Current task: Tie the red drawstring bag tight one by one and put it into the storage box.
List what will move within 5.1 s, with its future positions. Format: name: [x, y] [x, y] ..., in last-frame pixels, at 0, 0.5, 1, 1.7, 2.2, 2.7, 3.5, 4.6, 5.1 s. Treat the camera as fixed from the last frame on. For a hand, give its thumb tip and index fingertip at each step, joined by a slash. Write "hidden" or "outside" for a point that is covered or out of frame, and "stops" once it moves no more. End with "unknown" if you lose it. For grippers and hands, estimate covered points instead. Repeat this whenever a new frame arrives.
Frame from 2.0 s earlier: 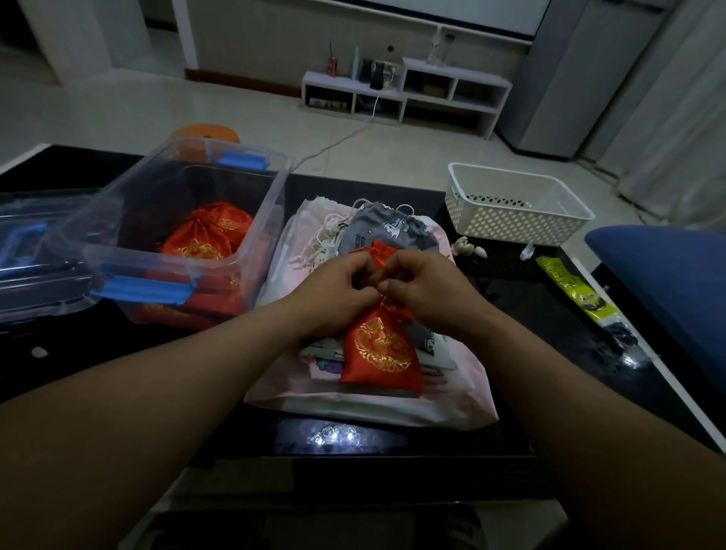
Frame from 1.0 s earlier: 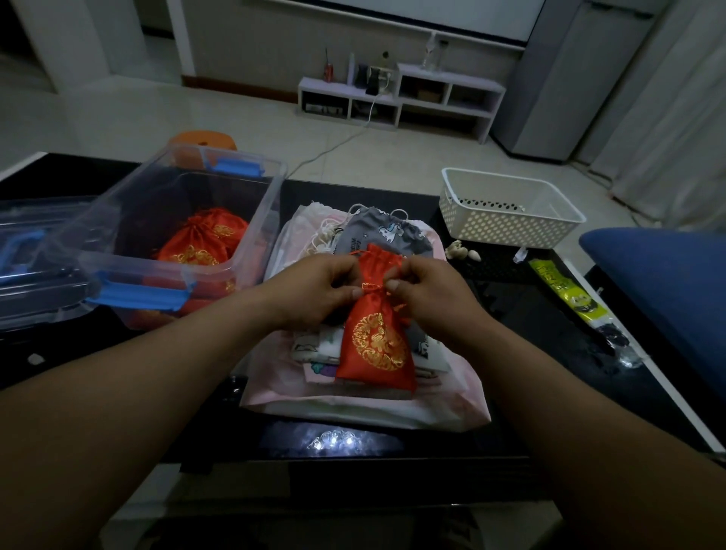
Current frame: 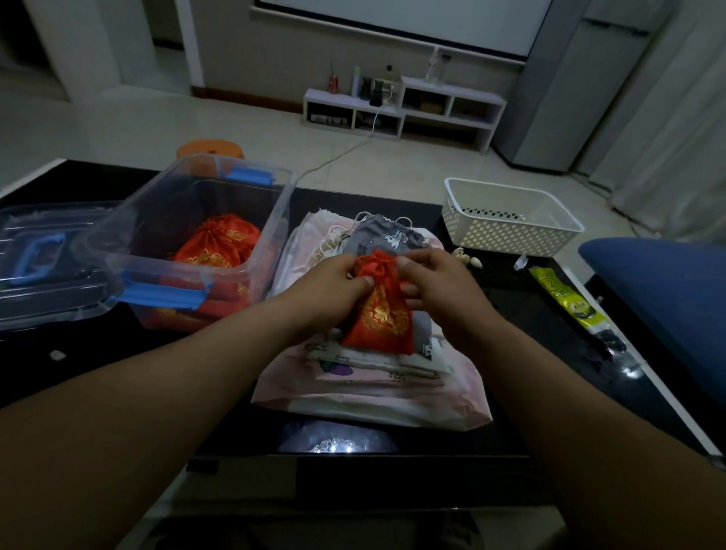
red drawstring bag with gold emblem: [380, 308] [388, 273] [260, 181] [224, 222] [202, 246] stops
red drawstring bag with gold emblem: hidden [389, 304] [389, 304] [389, 304] [388, 290] [384, 298] [372, 323] [375, 312] [388, 325]
left hand: [373, 276]/[379, 277] [383, 266]/[386, 269] [214, 162]/[211, 161] [211, 154]/[212, 152] [365, 288]/[362, 283] [359, 300]/[365, 294] [349, 266]/[362, 271] [326, 253]/[342, 256] [321, 273]/[325, 269]
right hand: [396, 259]/[394, 260] [396, 256]/[394, 265] [276, 183]/[283, 173] [324, 203]/[325, 214] [406, 303]/[411, 304] [390, 284]/[381, 286] [402, 270]/[387, 278] [423, 278]/[423, 278] [447, 302]/[444, 292]

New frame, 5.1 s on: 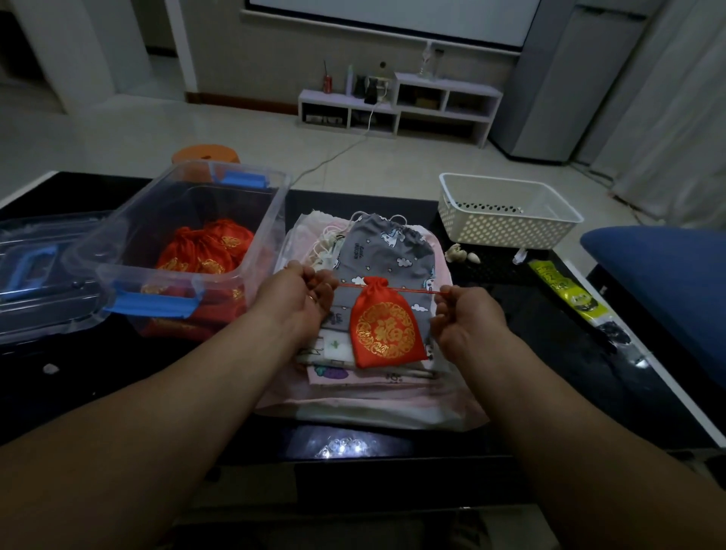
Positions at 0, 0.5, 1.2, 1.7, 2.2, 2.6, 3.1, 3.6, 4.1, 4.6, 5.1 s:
red drawstring bag with gold emblem: [385, 325] [395, 328] [377, 338] [357, 339] [383, 353] [383, 355] [369, 377] [369, 368] [371, 361] [373, 365] [382, 362]
left hand: [314, 275]/[317, 272] [377, 242]/[389, 263] [354, 234]/[370, 253] [342, 232]/[362, 249] [347, 258]/[359, 281] [342, 267]/[352, 287] [359, 241]/[371, 264] [368, 303]/[367, 270] [364, 302]/[361, 315] [371, 311]/[361, 306] [370, 297]/[362, 313]
right hand: [443, 299]/[440, 290] [404, 239]/[390, 248] [381, 286]/[363, 268] [371, 285]/[367, 289] [369, 300]/[372, 305] [361, 304]/[364, 303] [361, 315]/[355, 314] [369, 299]/[368, 311] [371, 301]/[369, 304] [377, 303]/[372, 303] [376, 300]/[374, 301]

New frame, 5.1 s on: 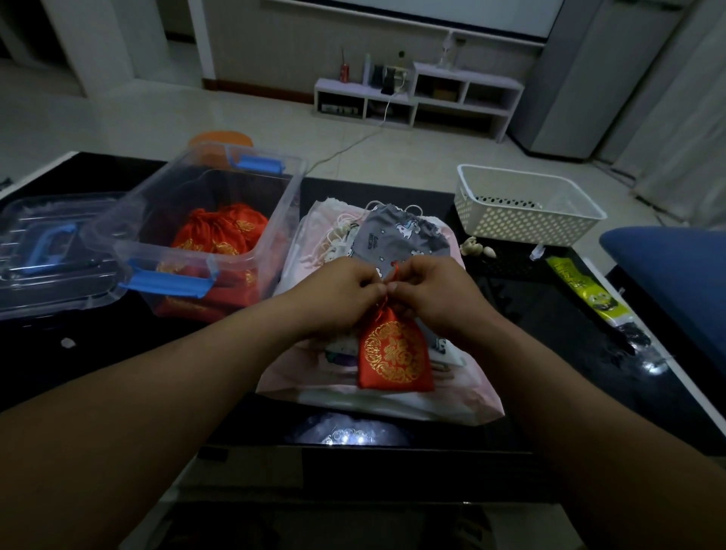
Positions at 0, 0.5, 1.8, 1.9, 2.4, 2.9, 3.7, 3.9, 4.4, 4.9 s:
red drawstring bag with gold emblem: [394, 352] [393, 352] [413, 341] [416, 339] [415, 326] [408, 321] [392, 310] [389, 296] [263, 178] [226, 216]
left hand: [384, 286]/[375, 301] [386, 298]/[379, 300] [383, 293]/[385, 295] [389, 295]/[383, 297] [389, 293]/[377, 297] [380, 290]/[372, 294] [392, 266]/[388, 279] [382, 246]/[379, 258] [151, 110]/[143, 97] [160, 145]/[172, 132]
right hand: [389, 289]/[388, 290] [395, 290]/[392, 288] [391, 285]/[390, 283] [394, 283]/[396, 284] [405, 281]/[402, 289] [417, 268]/[416, 274] [411, 247]/[413, 250] [395, 266]/[402, 287] [272, 158]/[268, 171] [265, 142]/[278, 140]

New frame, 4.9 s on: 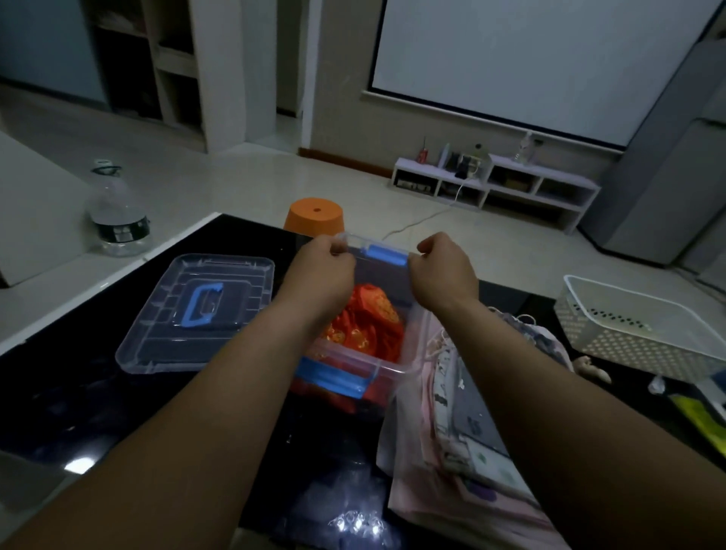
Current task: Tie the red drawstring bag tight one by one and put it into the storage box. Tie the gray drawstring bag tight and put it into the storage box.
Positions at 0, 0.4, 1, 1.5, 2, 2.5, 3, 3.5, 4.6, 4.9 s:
gray unicorn drawstring bag: [482, 403] [482, 403] [528, 401] [536, 423] [520, 479] [502, 457] [485, 493] [501, 481] [518, 461] [522, 469]
clear storage box with blue latches: [357, 322] [357, 322] [357, 322] [357, 322] [357, 322] [344, 313] [337, 311] stops
left hand: [350, 254]/[353, 239] [395, 264]/[410, 269] [480, 400]/[461, 377] [494, 419]/[497, 413] [438, 402]/[431, 407] [407, 374]/[392, 350] [445, 388]/[445, 400] [476, 346]/[485, 351] [407, 312]/[427, 317] [431, 313]/[456, 327]
right hand: [416, 250]/[423, 247] [476, 301]/[467, 299] [565, 414]/[577, 431] [563, 423]/[569, 427] [576, 480]/[576, 480] [518, 401]/[525, 413] [516, 410]/[504, 416] [537, 362]/[520, 366] [655, 381]/[651, 376] [631, 373]/[626, 375]

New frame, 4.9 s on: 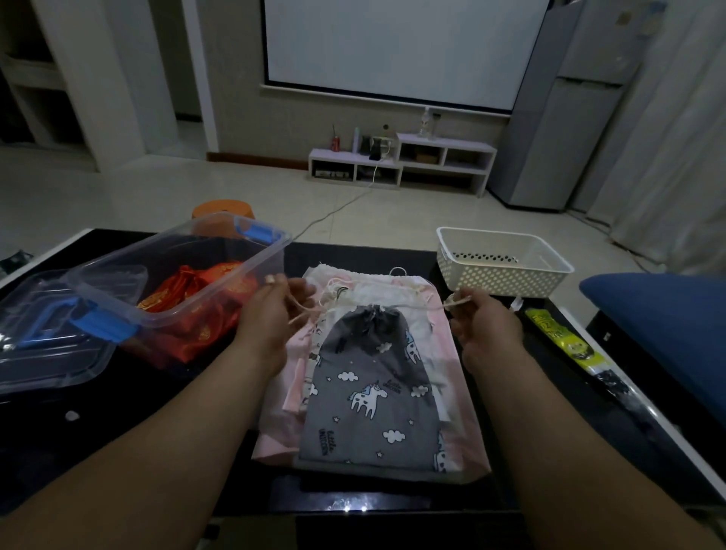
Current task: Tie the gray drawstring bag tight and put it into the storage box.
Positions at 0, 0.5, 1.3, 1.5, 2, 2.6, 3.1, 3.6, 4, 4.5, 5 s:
gray unicorn drawstring bag: [372, 394] [370, 396] [374, 411] [374, 413] [379, 423] [383, 421] [381, 423] [381, 430] [377, 439] [389, 435] [396, 427]
left hand: [281, 277]/[308, 286] [373, 268]/[393, 282] [310, 228]/[333, 231] [344, 221]/[364, 221] [372, 308]/[377, 317] [376, 317]/[368, 337] [379, 336]/[378, 333] [369, 328]/[365, 333] [368, 330]/[373, 333] [368, 334]/[371, 336] [375, 312]/[374, 312]
right hand: [459, 293]/[454, 295] [392, 259]/[371, 266] [366, 325]/[362, 339] [355, 332]/[350, 341] [377, 337]/[369, 343] [376, 323]/[376, 331] [381, 330]/[376, 330] [371, 321]/[369, 323] [367, 321]/[373, 329] [368, 319]/[366, 321] [373, 307]/[374, 310]

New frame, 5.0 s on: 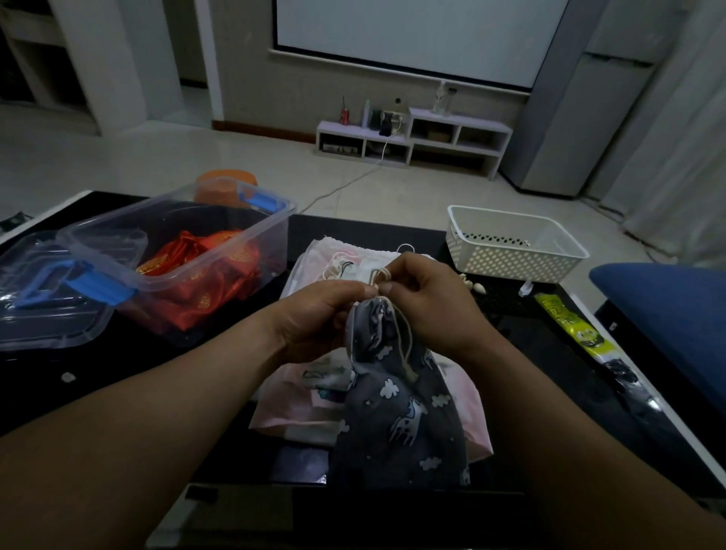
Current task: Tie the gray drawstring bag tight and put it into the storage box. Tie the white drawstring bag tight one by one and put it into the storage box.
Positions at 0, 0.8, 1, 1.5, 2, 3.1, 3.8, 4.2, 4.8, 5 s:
gray unicorn drawstring bag: [398, 406] [395, 410] [377, 390] [355, 338] [231, 233] [178, 251] stops
white drawstring bag: [372, 268] [372, 268] [372, 268] [372, 268] [372, 268] [372, 268] [372, 268] [371, 279] [362, 253] [360, 302]
left hand: [382, 288]/[380, 288] [359, 328]/[344, 321] [344, 292]/[335, 299] [321, 268]/[350, 304] [138, 178]/[134, 178] [285, 223]/[282, 245] [349, 313]/[332, 309] [368, 322]/[343, 318] [350, 299]/[355, 296] [339, 328]/[346, 324]
right hand: [381, 282]/[381, 285] [394, 305]/[397, 312] [375, 300]/[379, 304] [397, 290]/[390, 301] [303, 213]/[302, 219] [321, 224]/[324, 246] [424, 324]/[426, 322] [427, 323]/[429, 322] [430, 320]/[425, 322] [414, 308]/[403, 324]

